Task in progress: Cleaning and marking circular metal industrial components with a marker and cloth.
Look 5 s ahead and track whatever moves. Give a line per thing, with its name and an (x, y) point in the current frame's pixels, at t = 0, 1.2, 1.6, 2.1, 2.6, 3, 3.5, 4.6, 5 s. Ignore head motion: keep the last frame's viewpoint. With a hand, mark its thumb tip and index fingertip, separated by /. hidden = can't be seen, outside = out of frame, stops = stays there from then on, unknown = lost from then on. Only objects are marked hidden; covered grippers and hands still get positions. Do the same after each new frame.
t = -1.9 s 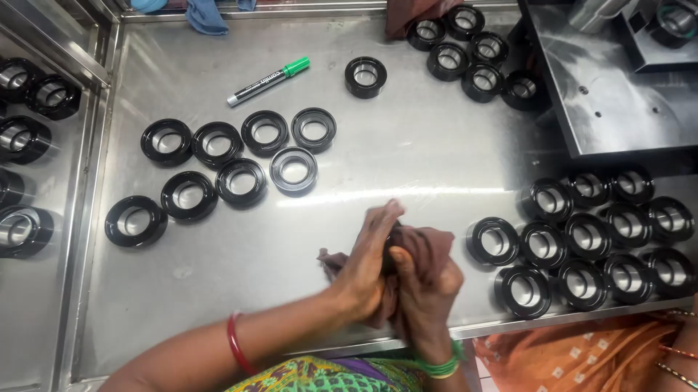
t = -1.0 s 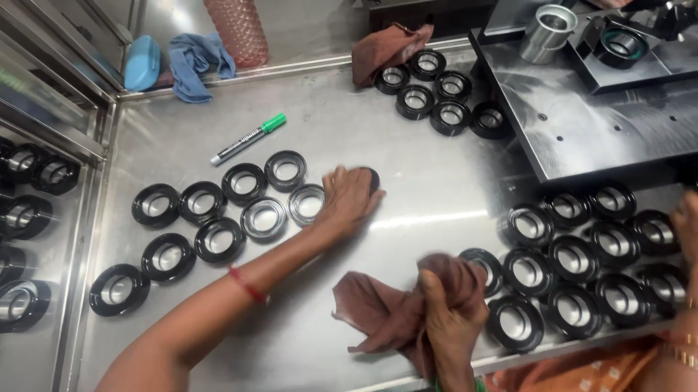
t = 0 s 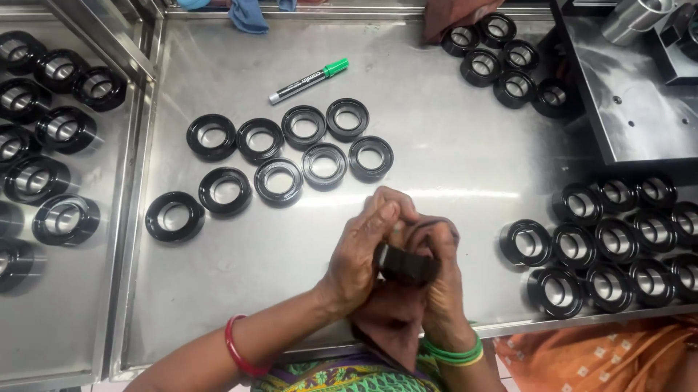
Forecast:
brown cloth: (398, 305) hidden hidden hidden (475, 337) (478, 329) (490, 315) (532, 322) (534, 320)
blue cloth: (251, 14) (251, 14) outside (441, 169) (504, 156) (454, 222) (469, 252) hidden hidden
black metal ring: (406, 265) (278, 203) stops
left hand: (385, 204)/(410, 228) (285, 33)/outside (262, 9)/outside (414, 207)/(420, 163) (508, 161)/(514, 131) (458, 239)/(467, 200) (475, 275)/(497, 242) outside/(332, 7) (485, 209)/(481, 187)

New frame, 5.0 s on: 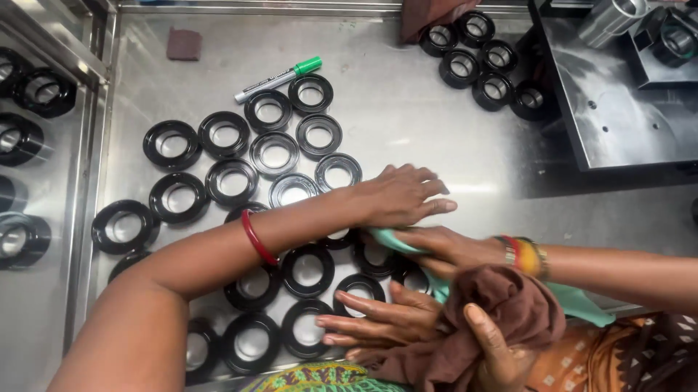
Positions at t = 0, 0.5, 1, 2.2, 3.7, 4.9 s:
brown cloth: (491, 321) (517, 281) (385, 250) (240, 227) (352, 219) (438, 266)
green paint marker: (276, 81) (276, 81) (276, 81) (276, 81) (276, 81) (288, 64)
green marker cap: (308, 66) (308, 66) (308, 66) (308, 66) (308, 66) (320, 56)
left hand: (449, 208)/(447, 186) (276, 273)/(276, 241) (221, 339)/(194, 272) (117, 305)/(94, 260) (326, 325)/(325, 301) (259, 76)/(265, 60)
right hand: (460, 324)/(479, 283) (487, 272)/(524, 257) (359, 269)/(352, 240) (178, 300)/(143, 278) (324, 212)/(321, 197) (578, 188)/(589, 157)

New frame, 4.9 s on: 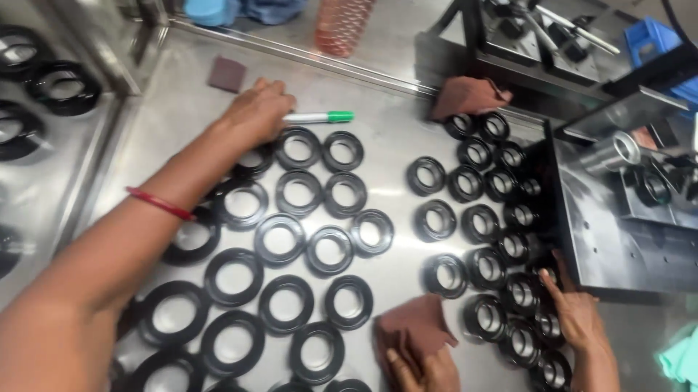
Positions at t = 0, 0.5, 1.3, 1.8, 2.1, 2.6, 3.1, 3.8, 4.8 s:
brown cloth: (414, 332) (304, 320) stops
green paint marker: (310, 118) (291, 147) (313, 275) (180, 117) (157, 108) (194, 96) (66, 209) (163, 187) (59, 285)
green marker cap: (340, 117) (334, 125) (286, 322) (22, 168) (54, 168) (64, 168) (58, 157) (66, 159) (79, 158)
left hand: (281, 123)/(290, 110) (276, 166)/(273, 151) (288, 338)/(299, 352) (56, 155)/(76, 164) (87, 154)/(90, 169) (94, 156)/(96, 174) (81, 147)/(97, 169) (89, 150)/(103, 169) (95, 150)/(103, 163)
right hand: (546, 277)/(556, 251) (503, 297)/(499, 282) (308, 250)/(304, 273) (161, 111)/(185, 136) (141, 108)/(170, 125) (173, 87)/(191, 111) (56, 211)/(101, 214) (148, 176)/(179, 194) (54, 276)/(98, 276)

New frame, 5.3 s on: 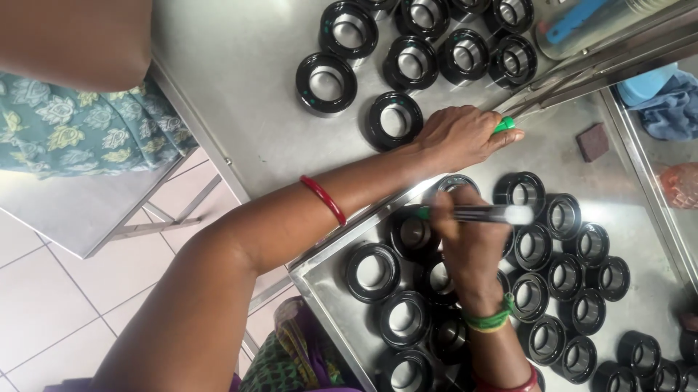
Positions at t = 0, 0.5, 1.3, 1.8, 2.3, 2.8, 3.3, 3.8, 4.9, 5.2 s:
green paint marker: (476, 213) (407, 267) (488, 276) (608, 291) (573, 284) (645, 252) (633, 230) (656, 199) outside outside
green marker cap: (505, 125) (499, 122) (496, 126) (499, 128) (496, 130) (495, 136) (496, 135) (501, 138) (493, 135) (491, 130)
left hand: (523, 135)/(490, 130) (514, 133)/(483, 132) (513, 136)/(482, 129) (518, 137)/(486, 133) (518, 140)/(476, 142) (521, 145)/(473, 147) (520, 144)/(475, 148) (523, 146)/(479, 151) (515, 144)/(476, 144) (512, 142)/(476, 146)
right hand: (443, 194)/(448, 216) (366, 242)/(382, 255) (461, 246)/(464, 271) (615, 284)/(565, 278) (549, 258)/(537, 276) (629, 223)/(604, 243) (605, 206)/(593, 222) (643, 178)/(630, 197) outside/(693, 249) outside

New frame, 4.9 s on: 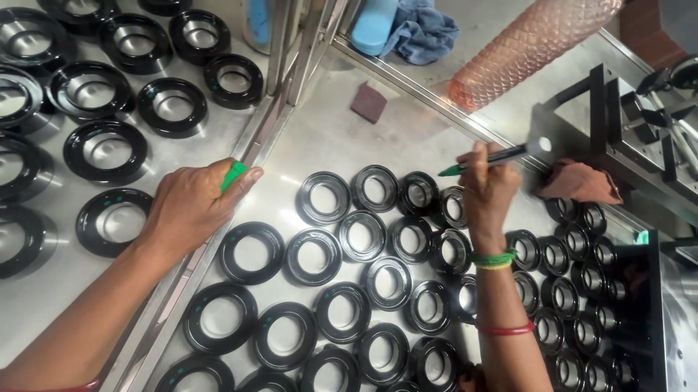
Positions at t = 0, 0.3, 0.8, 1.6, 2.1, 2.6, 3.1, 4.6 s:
green paint marker: (496, 158) (515, 171) (533, 185) (465, 203) (491, 221) (535, 262) (523, 266) (424, 242)
green marker cap: (233, 175) (231, 170) (230, 172) (232, 170) (229, 168) (230, 169) (231, 167) (249, 172)
left hand: (258, 173)/(230, 190) (256, 171)/(233, 190) (255, 170)/(237, 188) (257, 170)/(235, 187) (254, 169)/(235, 188) (257, 168)/(238, 185) (259, 167)/(238, 184) (272, 171)/(242, 189)
right hand: (473, 142)/(465, 162) (496, 154)/(487, 178) (511, 167)/(495, 179) (436, 193)/(438, 212) (472, 206)/(473, 233) (521, 242)/(507, 263) (507, 248)/(502, 271) (396, 229)/(406, 248)

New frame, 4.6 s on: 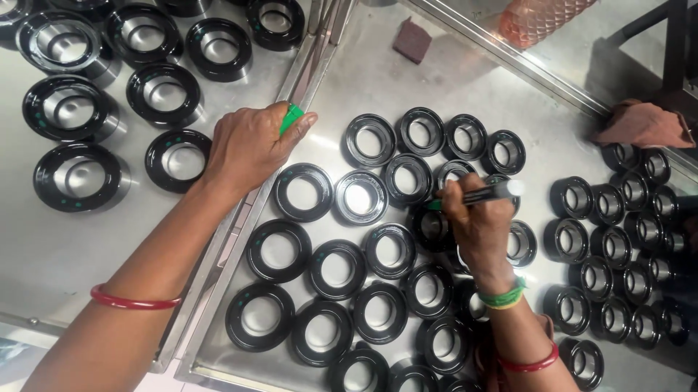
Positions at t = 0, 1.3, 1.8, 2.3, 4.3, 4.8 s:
green paint marker: (477, 196) (558, 298) (544, 308) (547, 371) outside (551, 374)
right hand: (445, 181)/(454, 203) (529, 270)/(513, 283) (520, 282)/(519, 305) (523, 336)/(506, 346) (434, 382)/outside (550, 359)/(519, 360)

